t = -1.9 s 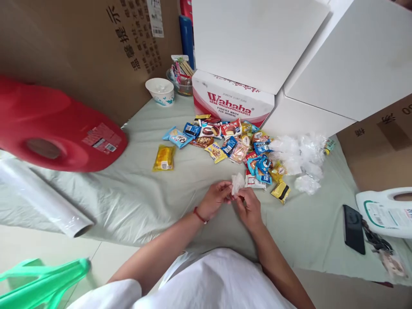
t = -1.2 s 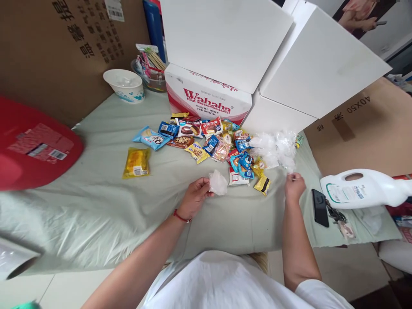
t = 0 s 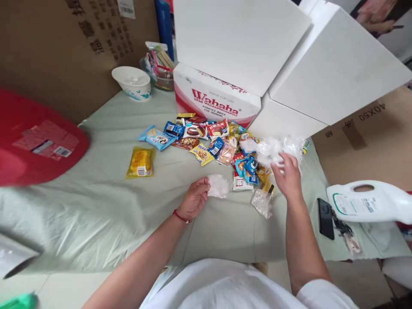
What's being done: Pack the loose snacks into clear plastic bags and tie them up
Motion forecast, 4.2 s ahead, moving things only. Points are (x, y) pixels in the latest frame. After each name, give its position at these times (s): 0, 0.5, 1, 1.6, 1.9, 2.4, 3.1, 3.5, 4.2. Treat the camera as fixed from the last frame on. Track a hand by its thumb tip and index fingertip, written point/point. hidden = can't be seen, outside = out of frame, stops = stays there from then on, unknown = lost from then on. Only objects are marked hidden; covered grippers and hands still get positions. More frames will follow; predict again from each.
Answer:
clear plastic wrap sheet: (218, 185) (222, 183) (218, 186) (219, 185) (217, 185) (225, 181) (229, 185) (212, 194) (211, 192)
crumpled clear plastic wad: (262, 203) (294, 174) (295, 170) stops
left hand: (213, 185)/(209, 188) (217, 188)/(215, 189) (219, 190)/(215, 193) (222, 188)/(220, 189) (214, 183)/(213, 184) (208, 178)/(209, 181) (217, 191)/(215, 193) (192, 192)/(186, 196) (169, 191)/(163, 195)
right hand: (270, 163)/(275, 153) (286, 185)/(290, 175) (223, 195)/(223, 193) (220, 191)/(221, 184) (225, 194)/(227, 187) (242, 186)/(243, 184) (242, 186)/(239, 180) (242, 184)/(241, 185) (248, 186)/(249, 186)

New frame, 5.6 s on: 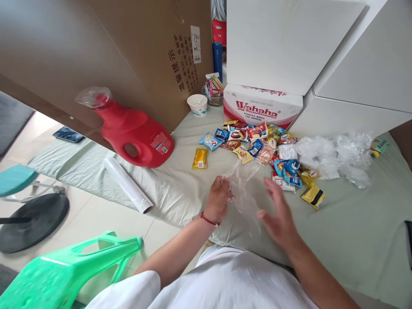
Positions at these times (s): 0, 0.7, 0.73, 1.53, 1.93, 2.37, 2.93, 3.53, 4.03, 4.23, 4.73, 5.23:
clear plastic wrap sheet: (245, 196) (233, 202) (233, 202) (245, 202) (243, 203) (245, 192) (243, 192) (243, 195) stops
red and white snack packet: (257, 132) (257, 132) (257, 132) (257, 132) (257, 132) (257, 132) (257, 132) (257, 132) (259, 130) (250, 180) (237, 193) (240, 189)
yellow snack packet: (200, 158) (195, 153) stops
left hand: (232, 178)/(227, 185) (202, 170)/(194, 159) (197, 170)/(188, 158) (237, 199)/(242, 187) (235, 200)/(240, 185) (235, 199)/(238, 185) (223, 189)/(228, 185) (225, 189)/(230, 176) stops
right hand: (257, 202)/(262, 180) (262, 188)/(264, 192) (261, 188)/(262, 191) (259, 199)/(260, 182) (258, 199)/(256, 186) (274, 166)/(277, 169) (268, 204)/(267, 206) (285, 166)/(282, 170) (259, 136)/(262, 130) (256, 181)/(251, 174) (242, 199)/(238, 187) (272, 169)/(276, 167)

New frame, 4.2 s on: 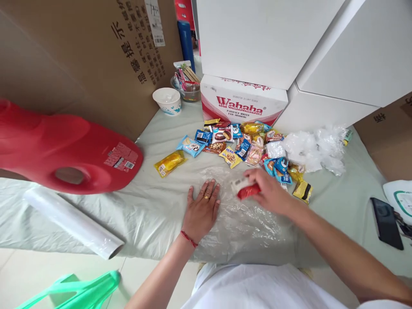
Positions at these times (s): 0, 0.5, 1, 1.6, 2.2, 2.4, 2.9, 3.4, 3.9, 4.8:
clear plastic wrap sheet: (239, 215) (239, 215) (239, 215) (239, 215) (239, 215) (239, 215) (242, 213) (247, 208) (227, 202) (227, 199)
red and white snack packet: (246, 188) (232, 203) (235, 199) (235, 199) hidden hidden hidden hidden hidden hidden
light blue snack packet: (271, 166) (271, 166) (269, 161) (279, 165) (233, 198) (229, 199) (231, 199) (230, 197) (226, 198) (224, 200)
left hand: (217, 201)/(221, 186) (217, 201)/(220, 186) (217, 201)/(220, 185) (216, 200)/(218, 184) (213, 199)/(216, 186) (208, 199)/(213, 188) (213, 207)/(228, 202) (236, 204)/(249, 187) (169, 193)/(168, 194) (208, 235)/(213, 212)
right hand: (252, 188)/(246, 182) (238, 209)/(232, 196) (264, 170)/(268, 167) (279, 164)/(277, 164) (240, 198)/(240, 189) (231, 208)/(228, 197) (230, 206)/(228, 194) (230, 203)/(224, 191) (229, 207)/(227, 192) (227, 208)/(225, 194)

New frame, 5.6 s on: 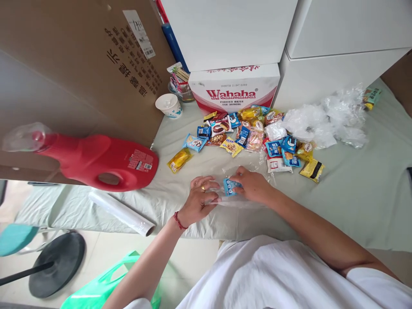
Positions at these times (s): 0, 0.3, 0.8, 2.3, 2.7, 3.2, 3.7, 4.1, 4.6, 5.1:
clear plastic wrap sheet: (227, 191) (228, 186) (232, 181) (230, 182) (224, 185) (226, 186) (242, 186) (246, 188) (228, 186) (261, 190)
light blue snack packet: (230, 186) (230, 185) (233, 184) (239, 188) (232, 187) (232, 185) (232, 183) (236, 185) (228, 185) (259, 196)
left hand: (219, 199)/(218, 203) (219, 183)/(220, 190) (215, 174)/(213, 180) (231, 186)/(235, 184) (213, 178)/(209, 169) (218, 182)/(212, 182) (239, 192)/(243, 190) (240, 194)/(247, 189) (216, 200)/(224, 194) (257, 209)/(261, 189)
right hand: (235, 189)/(231, 181) (234, 187)/(231, 180) (237, 181)/(234, 179) (234, 176)/(231, 177) (244, 195)/(227, 193) (239, 197)/(226, 194) (241, 205)/(235, 203) (262, 187)/(262, 187) (229, 181)/(230, 183) (262, 188)/(259, 196)

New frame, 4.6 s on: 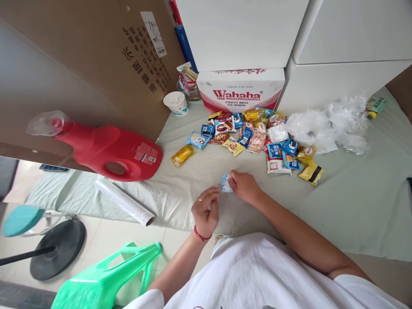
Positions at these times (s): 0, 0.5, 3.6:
clear plastic wrap sheet: (227, 183) (258, 188) (384, 107)
red and white snack packet: hidden (258, 184) (385, 108)
light blue snack packet: (227, 183) (256, 194) hidden
clear plastic bowl: (190, 90) (190, 90) (216, 112)
bunch of stick snack packets: (188, 76) (188, 76) (209, 105)
left hand: (215, 195)/(223, 190) (254, 208)/(259, 188) (204, 124)/(204, 124)
right hand: (229, 179)/(230, 181) (260, 187)/(257, 195) (351, 188)/(349, 187)

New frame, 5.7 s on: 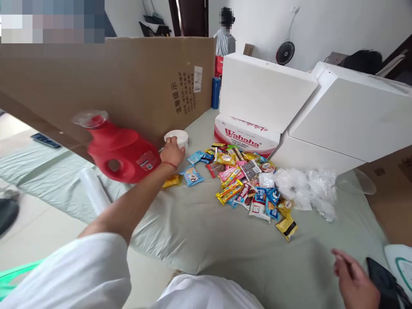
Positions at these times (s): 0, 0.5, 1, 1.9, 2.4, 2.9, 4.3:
white paper bowl: (176, 140) (234, 204) (238, 226) (244, 223) (321, 242) (363, 177) (361, 185)
crumpled clear plastic piece: hidden hidden (233, 225) (309, 174) (299, 168) stops
crumpled clear plastic bag: (285, 181) (285, 181) (285, 181) (285, 181) (285, 181) (285, 181) (273, 205)
left hand: (186, 147)/(183, 143) (219, 214)/(223, 215) (221, 238)/(227, 240) (226, 240)/(231, 240) (257, 244)/(265, 234) (218, 235)/(220, 234) (243, 234)/(238, 214)
right hand: (339, 270)/(336, 257) (307, 262)/(303, 252) (228, 228)/(225, 222) (304, 182)/(320, 169) (328, 265)/(320, 263) (378, 179)/(375, 183) (275, 213)/(277, 219)

